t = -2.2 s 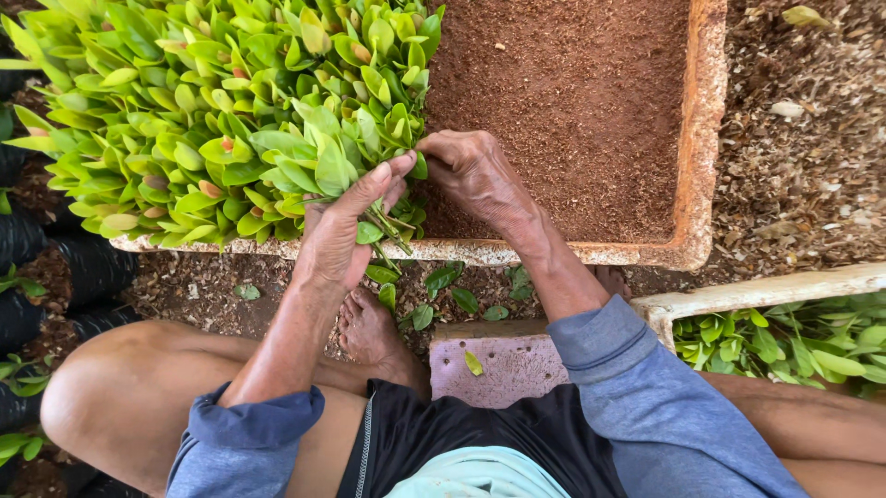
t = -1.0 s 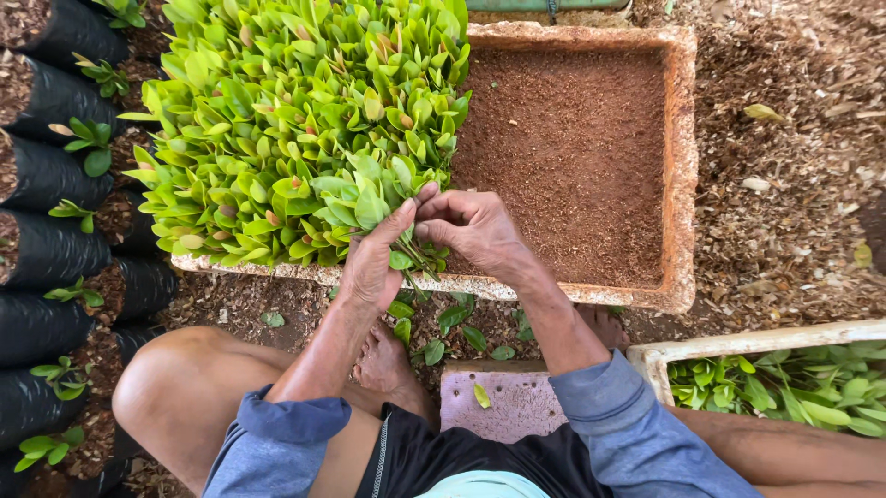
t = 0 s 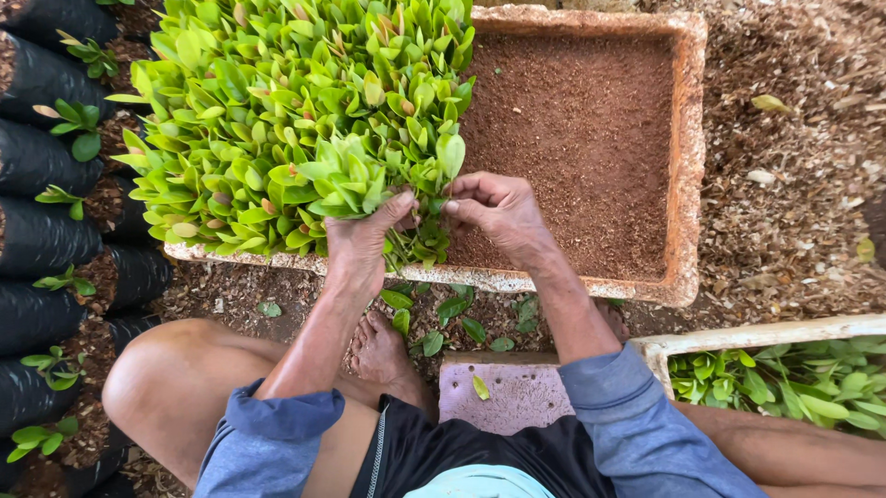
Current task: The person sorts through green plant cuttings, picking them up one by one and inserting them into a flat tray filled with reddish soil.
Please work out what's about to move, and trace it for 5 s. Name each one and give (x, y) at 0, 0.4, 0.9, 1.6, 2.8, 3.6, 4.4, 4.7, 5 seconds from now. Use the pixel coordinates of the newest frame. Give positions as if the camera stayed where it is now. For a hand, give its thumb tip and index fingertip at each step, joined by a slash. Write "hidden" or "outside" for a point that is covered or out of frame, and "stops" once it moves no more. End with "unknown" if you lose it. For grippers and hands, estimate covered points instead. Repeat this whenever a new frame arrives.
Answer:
bunch of green cuttings: (353, 187) (340, 187) (342, 186) (345, 190) (365, 192) (381, 192) (372, 190) stops
cutting with a pale oval leaf: (448, 166) (495, 174) (453, 201) (436, 221) hidden hidden hidden hidden hidden
small-leaved cutting with dark stem: hidden hidden hidden hidden (436, 195) (498, 161) (523, 159) (525, 173) (525, 173)
left hand: (420, 195)/(378, 164) (405, 194)/(375, 166) (404, 193)/(381, 167) (405, 199)/(384, 176) (424, 208)/(388, 177) (438, 210)/(431, 180) (421, 183)/(430, 166) (415, 194)/(428, 173) (407, 178)/(432, 169)
right hand: (445, 207)/(448, 196) (481, 210)/(485, 200) (459, 230)/(452, 223) (454, 230)/(441, 233) (459, 205)/(443, 202) (499, 178)/(500, 173) (511, 181)/(502, 187) (424, 235)/(418, 230) (435, 217)/(427, 211)

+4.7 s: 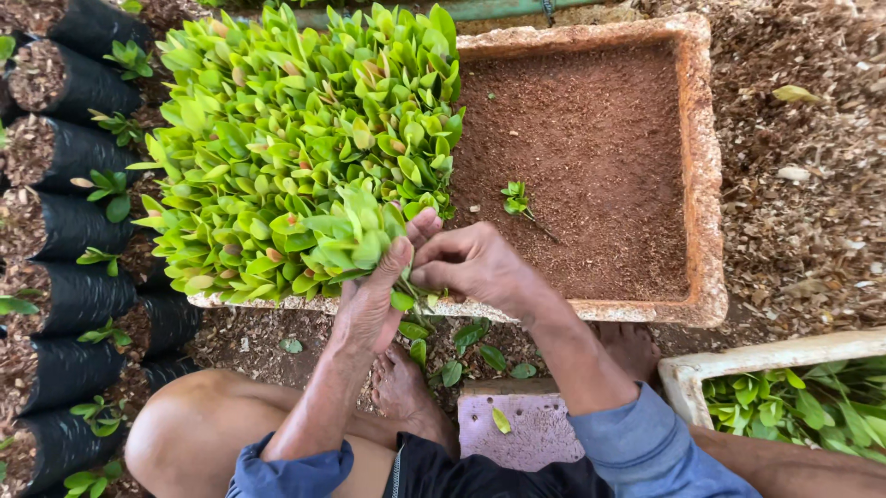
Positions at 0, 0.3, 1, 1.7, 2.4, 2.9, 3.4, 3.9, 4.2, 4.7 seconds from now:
bunch of green cuttings: (357, 238) (353, 242) (339, 241) (350, 245) (367, 250) (362, 252) (361, 257) (361, 261) stops
cutting with rounded green leaves: hidden (417, 241) (480, 207) (430, 231) (436, 228) (435, 228) (433, 231) (431, 235) (431, 235) hidden
left hand: (401, 239)/(419, 213) (390, 225)/(421, 209) (384, 231)/(407, 219) (398, 244)/(422, 236) (410, 249)/(436, 239) (404, 252)/(431, 249) (403, 257)/(430, 259) (408, 263)/(432, 267) (408, 273)/(416, 263) (409, 272)/(424, 275)
right hand: (414, 279)/(410, 273) (423, 260)/(417, 253) (473, 224)/(477, 202) (449, 239)/(434, 237) (451, 237)/(442, 234) (449, 238)/(442, 236) (448, 242)/(444, 241) (450, 249)/(446, 247) (452, 248)/(448, 246) (507, 228)/(510, 219)

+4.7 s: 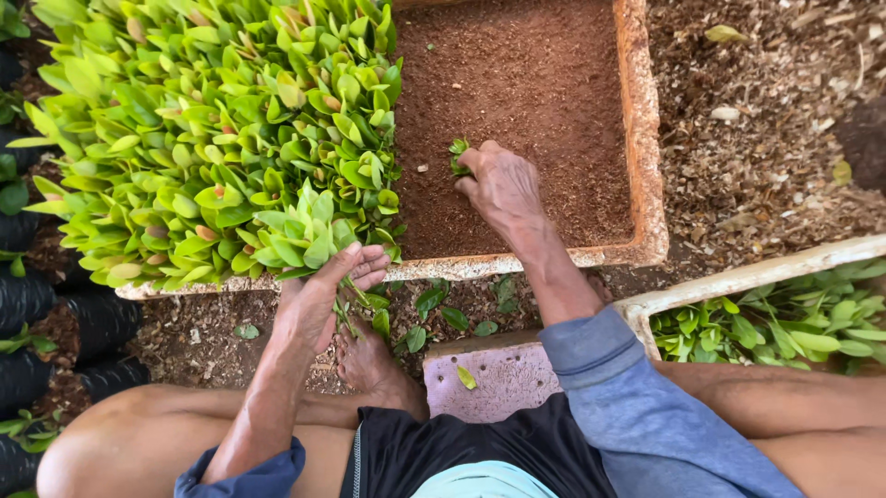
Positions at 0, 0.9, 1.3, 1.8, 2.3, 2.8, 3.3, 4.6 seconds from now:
bunch of green cuttings: (305, 235) (308, 240) (307, 241) (306, 242) (309, 237) (309, 237) (303, 235) (264, 209)
small-leaved cutting with dark stem: (461, 158) (395, 204) (381, 216) (382, 216) (380, 215) (383, 216) (380, 221) hidden
left hand: (360, 237)/(378, 240) (353, 240)/(379, 243) (358, 245)/(379, 243) (356, 241)/(381, 242) (361, 251)/(367, 239) (365, 248)/(367, 238) (356, 242)/(370, 238) (336, 219)/(312, 196)
right hand: (461, 186)/(463, 177) (406, 214)/(392, 204) (403, 212)/(386, 213) (400, 212)/(382, 215) (403, 215)/(384, 217) (409, 219)/(392, 224) (407, 228)/(391, 229) (381, 261)/(364, 250)

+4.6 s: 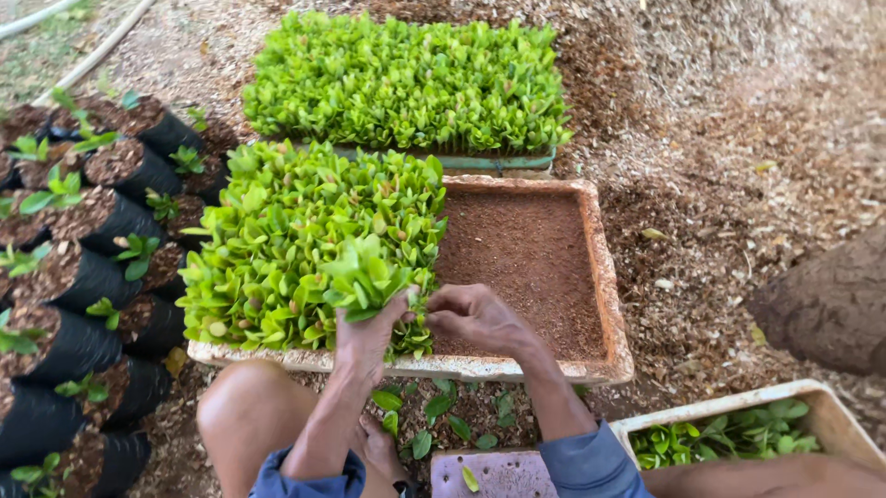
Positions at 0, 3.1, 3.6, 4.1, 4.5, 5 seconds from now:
bunch of green cuttings: (364, 279) hidden hidden hidden (408, 256) (484, 283)
long-stemmed three-leaf cutting: hidden hidden outside outside outside (733, 260)
right hand: (435, 320)/(424, 313) outside outside outside outside (737, 324)/(730, 305)

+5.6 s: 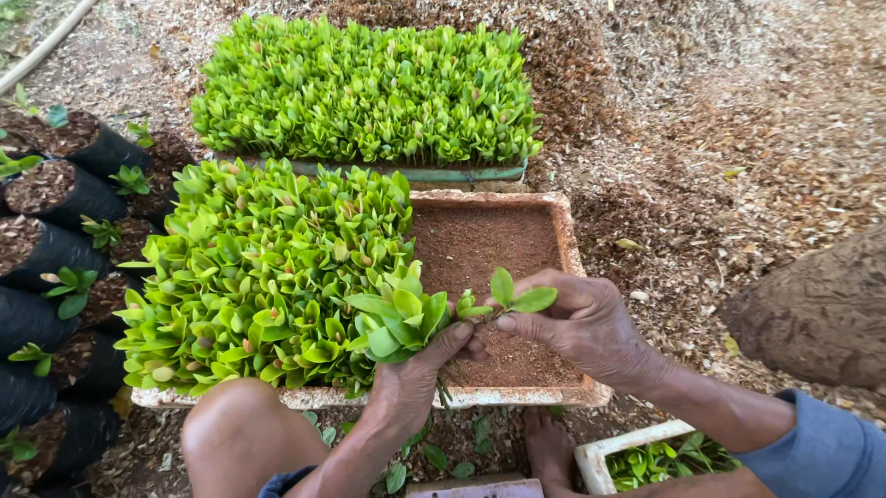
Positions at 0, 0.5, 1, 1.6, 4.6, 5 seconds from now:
bunch of green cuttings: (399, 321) (388, 313) (378, 303) (368, 297) (297, 309) (351, 243)
long-stemmed three-leaf cutting: (509, 300) (469, 277) (450, 237) (439, 241) (414, 184) (417, 185)
left hand: (468, 328)/(461, 318) (450, 317)/(437, 305) (431, 310)/(422, 300) (418, 303)/(420, 306) (364, 317)/(357, 312) (397, 253)/(393, 252)
right hand: (505, 333)/(503, 301) (486, 318)/(478, 276) (472, 267)/(454, 215) (452, 272)/(425, 254) (411, 189)/(422, 202) (416, 192)/(417, 195)

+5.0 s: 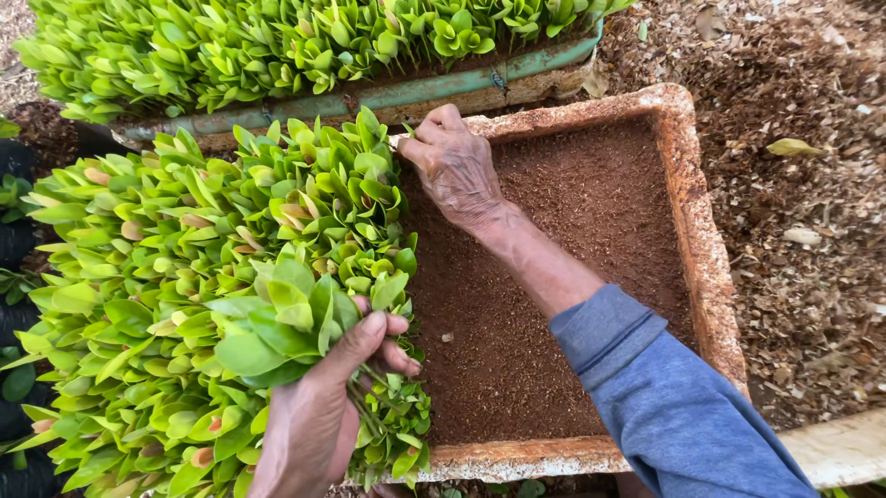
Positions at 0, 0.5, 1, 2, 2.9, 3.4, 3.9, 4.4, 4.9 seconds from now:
bunch of green cuttings: (288, 326) (309, 307) (291, 303) (256, 312) (286, 313) (297, 305) (283, 305) (296, 295) (229, 299)
short light green cutting: hidden hidden (417, 230) (408, 137) (402, 152) (398, 154) (395, 158) hidden hidden
small yellow-green cutting: hidden hidden hidden hidden hidden hidden hidden (370, 327) (465, 146)
left hand: (376, 322)/(373, 308) (388, 308)/(385, 294) (379, 283)/(345, 245) (344, 295)/(336, 282) (368, 298)/(363, 281) (360, 295)/(369, 280) (332, 287)/(357, 262) (357, 288)/(355, 245) (286, 277)/(294, 244)
right hand: (406, 145)/(411, 148) (410, 150)/(417, 150) (420, 218)/(406, 207) (415, 162)/(427, 161) (432, 171)/(438, 175) (423, 172)/(425, 170) (429, 171)/(432, 182) (372, 337)/(351, 331) (455, 197)/(456, 184)

